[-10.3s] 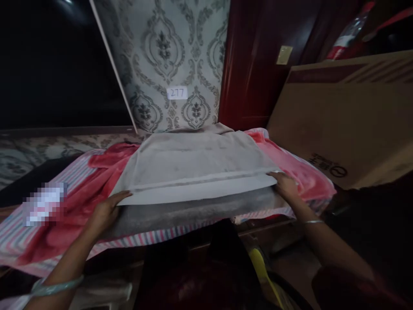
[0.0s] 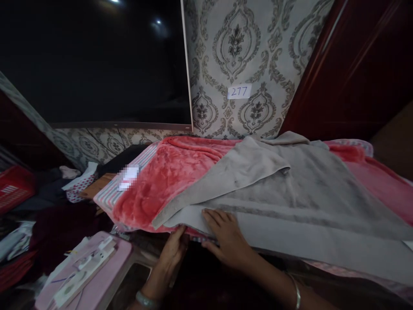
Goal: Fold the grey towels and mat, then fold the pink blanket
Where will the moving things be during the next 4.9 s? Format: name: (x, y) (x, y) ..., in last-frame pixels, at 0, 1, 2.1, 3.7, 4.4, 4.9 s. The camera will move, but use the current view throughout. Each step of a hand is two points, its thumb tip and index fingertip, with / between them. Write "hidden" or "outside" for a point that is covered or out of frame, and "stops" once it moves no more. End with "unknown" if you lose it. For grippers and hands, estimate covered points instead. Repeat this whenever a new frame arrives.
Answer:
grey towel: (284, 198) (232, 173) stops
pink fleece blanket: (174, 177) (200, 196) (200, 193) (201, 188) (192, 191) (160, 171)
left hand: (187, 222)/(188, 221) (161, 236)/(165, 229) (117, 200)/(102, 193) (123, 197)/(122, 204) (118, 195)/(113, 200) (154, 179)/(151, 177)
right hand: (205, 242)/(200, 213) (229, 235)/(216, 221) (226, 211)/(222, 205) (219, 221)/(215, 210) (213, 216)/(211, 220) (283, 174)/(283, 166)

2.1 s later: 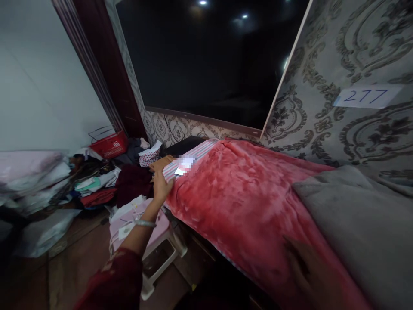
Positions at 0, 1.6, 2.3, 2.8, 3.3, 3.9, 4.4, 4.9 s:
grey towel: (365, 228) (365, 228) (365, 228) (365, 228) outside outside outside (371, 219)
pink fleece blanket: (248, 207) (251, 202) (242, 201) (215, 167) stops
left hand: (173, 178)/(165, 168) (178, 178)/(175, 183) (175, 174)/(171, 178) (211, 174)/(207, 170) (253, 179)/(257, 177) (237, 174)/(243, 179) (252, 209)/(257, 192) (264, 182)/(262, 181)
right hand: (291, 254)/(284, 242) (274, 259)/(270, 240) (268, 248)/(264, 251) outside unknown

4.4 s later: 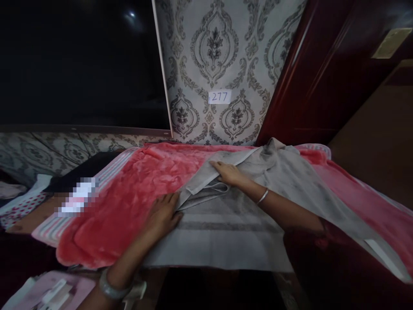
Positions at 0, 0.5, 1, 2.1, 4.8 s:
grey towel: (258, 211) (235, 190) (224, 185) (219, 189) (231, 185)
left hand: (178, 213)/(179, 194) (181, 183)/(181, 182) (159, 177)/(159, 180) unknown
right hand: (216, 179)/(210, 166) (217, 123)/(215, 121) (203, 147)/(200, 145) (181, 148)/(178, 147) (317, 174)/(314, 173)

